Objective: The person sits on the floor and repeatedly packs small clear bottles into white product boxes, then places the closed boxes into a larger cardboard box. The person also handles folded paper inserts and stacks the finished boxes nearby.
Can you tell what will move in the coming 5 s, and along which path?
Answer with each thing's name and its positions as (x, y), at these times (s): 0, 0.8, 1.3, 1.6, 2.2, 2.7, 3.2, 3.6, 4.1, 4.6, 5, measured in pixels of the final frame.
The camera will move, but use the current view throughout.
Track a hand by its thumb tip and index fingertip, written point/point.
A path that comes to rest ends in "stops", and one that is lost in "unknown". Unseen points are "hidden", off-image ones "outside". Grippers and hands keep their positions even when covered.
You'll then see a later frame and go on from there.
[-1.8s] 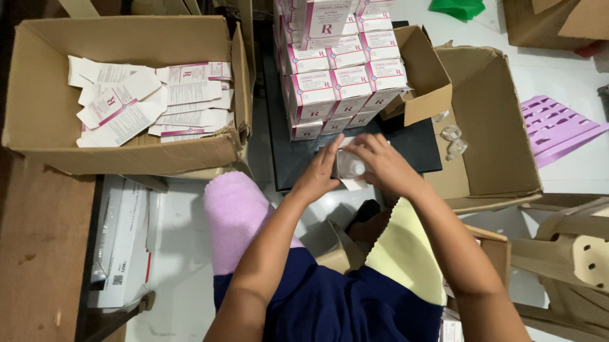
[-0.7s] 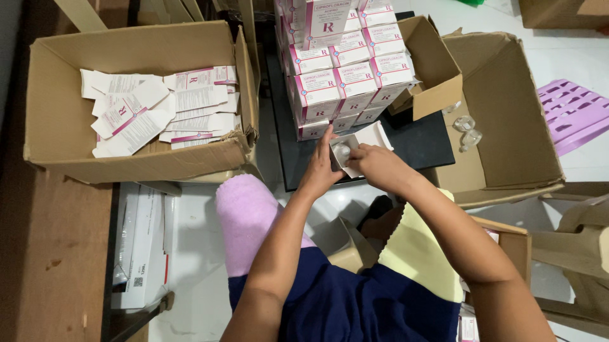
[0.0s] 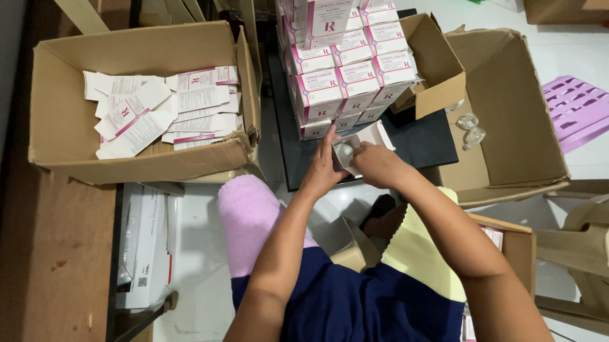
white and pink product box: (354, 154) (351, 154) (353, 155) (358, 150) (345, 148) (344, 148) (344, 148) (345, 147) (354, 153) outside outside
left hand: (350, 172)/(332, 125) (353, 172)/(331, 124) (351, 171)/(332, 125) (355, 165)/(346, 139) (347, 167)/(327, 131) (348, 168)/(325, 134) (348, 168)/(324, 133) (348, 168)/(327, 135) (356, 167)/(330, 135) (328, 59)/(271, 4) (333, 45)/outside
right hand: (368, 171)/(362, 170) (354, 161)/(346, 154) (347, 161)/(344, 155) (379, 138)/(382, 125) (335, 168)/(342, 152) (339, 171)/(341, 154) (337, 170)/(343, 153) (335, 171)/(344, 156) (345, 168)/(355, 152) (416, 9)/outside (380, 24)/outside

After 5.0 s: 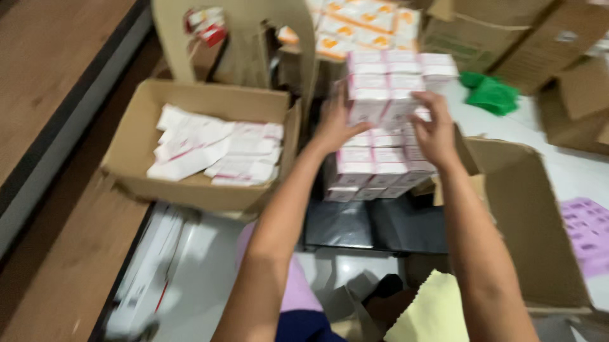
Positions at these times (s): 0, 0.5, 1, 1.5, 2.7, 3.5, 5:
white and pink product box: (255, 138) (255, 138) (259, 112) (371, 199) (397, 241) (391, 245) (396, 216)
left hand: (373, 127)/(347, 79) (253, 136)/(244, 114) (244, 116)/(243, 116) (335, 183)/(330, 158) (395, 245)/(384, 209) (393, 249)/(382, 211) (402, 230)/(387, 194)
right hand: (415, 119)/(417, 96) (408, 159)/(418, 139) (371, 190)/(371, 174) (397, 227)/(407, 183) (408, 242)/(405, 228) (421, 236)/(420, 230) (424, 226)/(411, 223)

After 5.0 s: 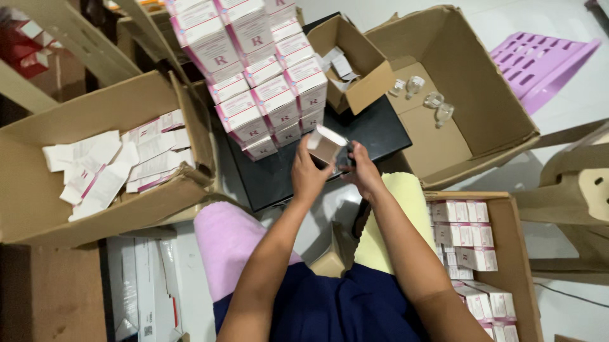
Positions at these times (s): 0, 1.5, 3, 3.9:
white and pink product box: (325, 148) hidden (355, 146) (355, 146)
small clear bottle: hidden hidden (430, 77) (305, 159)
left hand: (335, 159)/(304, 131) (435, 72)/(432, 64) (438, 86)/(426, 65) (318, 168)/(299, 142)
right hand: (360, 145)/(351, 146) (358, 97)/(353, 93) (398, 130)/(402, 122) (378, 84)/(368, 75)

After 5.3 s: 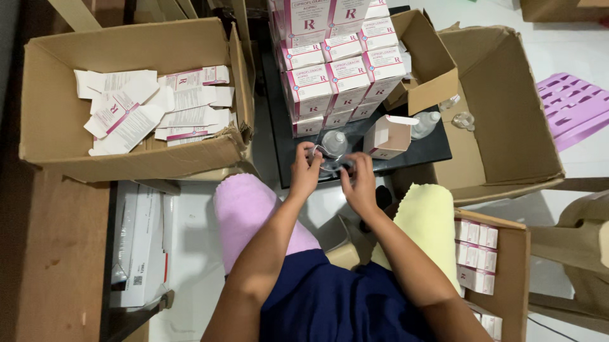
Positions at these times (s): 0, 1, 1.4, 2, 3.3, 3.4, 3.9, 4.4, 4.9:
white and pink product box: (388, 137) (388, 137) (388, 137) (388, 137) (388, 134) (379, 141) (361, 150) stops
small clear bottle: (333, 147) (322, 162) (324, 160) (324, 156) (411, 153) (408, 153) (381, 162) (371, 161) (366, 155)
folded paper insert: hidden hidden hidden (335, 152) (394, 159) (392, 156) (379, 145) (388, 144) hidden
left hand: (319, 154)/(313, 147) (320, 140)/(307, 144) (325, 152)/(328, 142) (328, 170)/(324, 137) (383, 159)/(395, 128) (378, 160)/(380, 133) (361, 177)/(359, 146) stops
right hand: (342, 171)/(347, 157) (337, 171)/(324, 169) (336, 160)/(328, 154) (328, 161)/(333, 137) (402, 169)/(407, 150) (398, 166)/(406, 149) (372, 171)/(394, 147) (363, 176)/(380, 145) (367, 160)/(369, 143)

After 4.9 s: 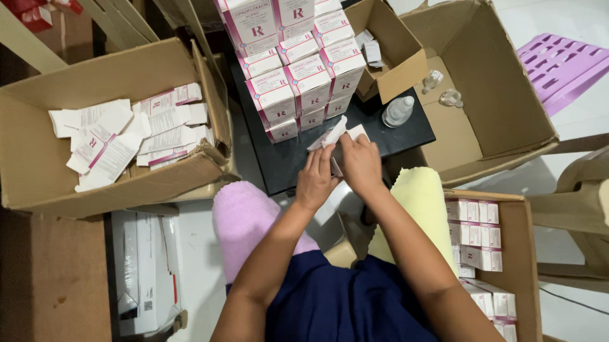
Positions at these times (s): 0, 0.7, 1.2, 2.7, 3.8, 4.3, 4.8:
white and pink product box: (337, 148) (328, 142) (330, 142) (346, 135) outside outside outside
white and pink product box: (107, 148) (107, 148) (107, 148) (107, 148) (107, 148) (107, 148) (89, 151)
left hand: (341, 177)/(332, 144) (336, 162)/(315, 131) (331, 162)/(320, 146) (347, 160)/(335, 140) (215, 15)/outside (227, 17)/outside (146, 115)/(129, 93)
right hand: (343, 159)/(341, 141) (340, 149)/(342, 136) (339, 137)/(350, 118) (336, 168)/(349, 138) outside outside (356, 38)/(339, 7)

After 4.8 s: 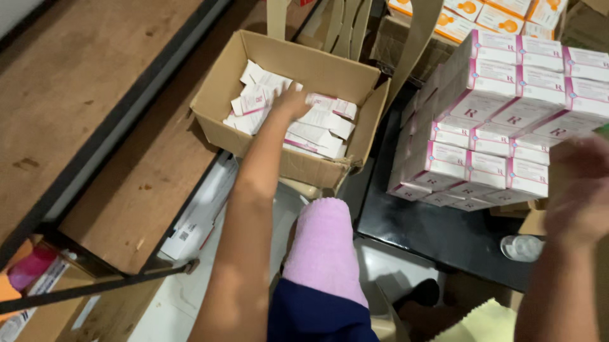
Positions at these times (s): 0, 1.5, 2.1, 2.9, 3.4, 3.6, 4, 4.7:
white and pink product box: (262, 106) (484, 249) (468, 270) (465, 268) (484, 249) (474, 259) (448, 223) (466, 221)
left hand: (311, 106)/(310, 83) (483, 261)/(466, 207) (467, 266)/(463, 228) (467, 271)/(464, 229) (455, 284)/(470, 214) (465, 284)/(483, 229) (447, 244)/(428, 203) (481, 304)/(480, 280)
right hand: (604, 183)/(595, 146) (482, 261)/(497, 229) (504, 265)/(507, 259) (498, 277)/(493, 267) (510, 246)/(503, 235) (491, 246)/(475, 239) (565, 208)/(567, 207) (518, 196)/(517, 184)

